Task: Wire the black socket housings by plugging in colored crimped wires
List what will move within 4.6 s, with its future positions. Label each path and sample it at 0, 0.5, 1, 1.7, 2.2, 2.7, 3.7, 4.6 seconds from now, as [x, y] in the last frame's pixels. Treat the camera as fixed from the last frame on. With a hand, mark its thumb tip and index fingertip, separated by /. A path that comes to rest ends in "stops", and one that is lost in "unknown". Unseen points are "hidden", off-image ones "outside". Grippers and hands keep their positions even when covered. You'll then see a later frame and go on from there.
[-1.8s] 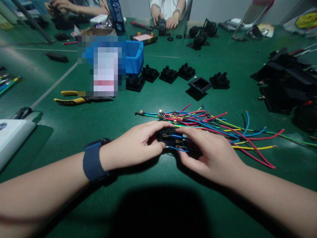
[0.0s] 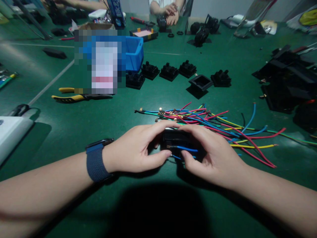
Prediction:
black socket housing with blue wires: [176, 142] [175, 140] [162, 117] hidden [285, 44] [240, 80] [241, 77] [241, 77]
bunch of colored crimped wires: [204, 120] [204, 120] [204, 120] [204, 120] [204, 120] [204, 120] [195, 118] [197, 124]
left hand: [169, 153]/[179, 127] [169, 153]/[180, 124] [161, 119]/[157, 103] [169, 137]/[175, 128] [167, 134]/[173, 131] [166, 134]/[172, 132] [164, 133]/[170, 129] [168, 135]/[168, 116]
right hand: [184, 153]/[176, 132] [183, 149]/[177, 128] [187, 139]/[184, 128] unknown

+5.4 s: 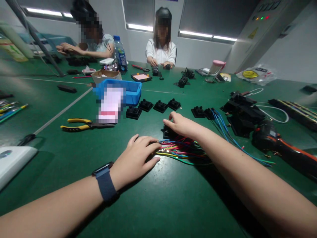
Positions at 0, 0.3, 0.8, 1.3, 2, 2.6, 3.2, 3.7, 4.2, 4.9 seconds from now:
black socket housing: [170, 130] [171, 131] [171, 131] [168, 142] [162, 150] [161, 149] [162, 149] [159, 141] stops
bunch of colored crimped wires: [183, 149] [179, 153] [184, 165] [183, 166] [183, 172] [181, 171] [181, 174] [180, 162] [180, 163] [182, 166]
left hand: [159, 158]/[163, 149] [158, 157]/[164, 154] [162, 175]/[166, 170] [160, 155]/[159, 145] [157, 154]/[164, 141] [156, 152]/[161, 142] [157, 154]/[162, 144] [161, 164]/[163, 160] [159, 161]/[162, 156] [159, 163]/[165, 160]
right hand: [166, 119]/[170, 120] [176, 146]/[178, 133] [176, 154]/[175, 149] [179, 156]/[171, 146] [174, 192]/[168, 171] [181, 160]/[177, 159] [178, 172]/[179, 172] [184, 151]/[179, 149] [186, 168]/[189, 167] [185, 153]/[180, 152]

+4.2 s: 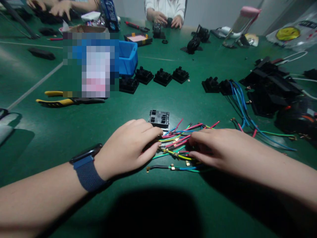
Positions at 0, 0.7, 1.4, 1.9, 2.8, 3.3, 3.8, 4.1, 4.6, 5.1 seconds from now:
black socket housing: [159, 119] [159, 119] [159, 119] [159, 119] [159, 119] [159, 119] [159, 119] [158, 119] [164, 125] [171, 137]
bunch of colored crimped wires: [186, 145] [188, 150] [187, 153] [188, 159] [187, 170] stops
short thin red wire: [177, 126] [177, 128] [176, 139] [175, 132] [168, 144] [170, 148] [185, 129] [173, 147] [173, 141] [176, 138]
short thin blue wire: [169, 132] [170, 131] [169, 132] [169, 132] [168, 131] [168, 131] [169, 145] [161, 156] stops
left hand: [159, 143]/[162, 137] [158, 145]/[166, 142] [162, 153]/[167, 151] [159, 147]/[165, 147] [160, 143]/[164, 142] [162, 148]/[166, 149] [160, 153]/[166, 150] [153, 132]/[155, 129] [157, 134]/[158, 118] [161, 143]/[166, 128]
right hand: [192, 151]/[195, 151] [191, 134]/[186, 133] [184, 140]/[180, 139] [180, 147]/[183, 149] [181, 152]/[178, 145] [181, 156]/[176, 155] [191, 133]/[187, 133] [183, 150]/[179, 151] [184, 146]/[175, 142] [184, 143]/[179, 139]

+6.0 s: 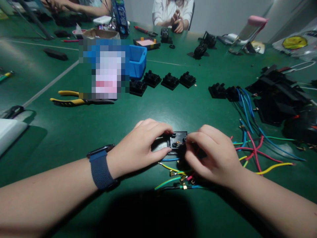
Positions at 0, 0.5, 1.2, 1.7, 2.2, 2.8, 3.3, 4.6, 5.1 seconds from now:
short thin red wire: [182, 143] [183, 142] [181, 145] [177, 145] stops
left hand: [168, 148]/[172, 136] [167, 147]/[172, 135] [169, 149]/[172, 136] [172, 149]/[173, 145] stops
right hand: [188, 147]/[186, 146] [189, 145]/[188, 147] [186, 147]/[184, 147] [181, 148]/[180, 147] [182, 149]/[179, 148] [181, 147]/[177, 145] [181, 148]/[176, 145] [180, 148]/[177, 147] [179, 148]/[177, 147]

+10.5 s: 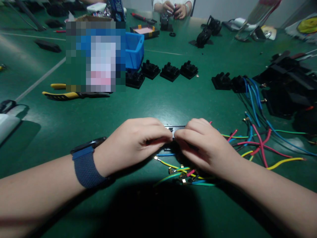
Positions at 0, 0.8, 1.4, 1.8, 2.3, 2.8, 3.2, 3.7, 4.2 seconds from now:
left hand: [168, 141]/[171, 143] [168, 142]/[171, 143] [169, 143]/[170, 138] [169, 143]/[170, 141] [164, 137]/[166, 135] [165, 134]/[161, 137] [165, 132]/[159, 137] [164, 132]/[159, 137] [162, 133]/[160, 136]
right hand: [180, 144]/[174, 142] [180, 144]/[174, 142] [180, 143]/[176, 141] [180, 143]/[175, 142] [183, 139]/[178, 138] [187, 137]/[183, 137] [186, 147]/[186, 153] [184, 144]/[182, 144] [184, 139]/[179, 127]

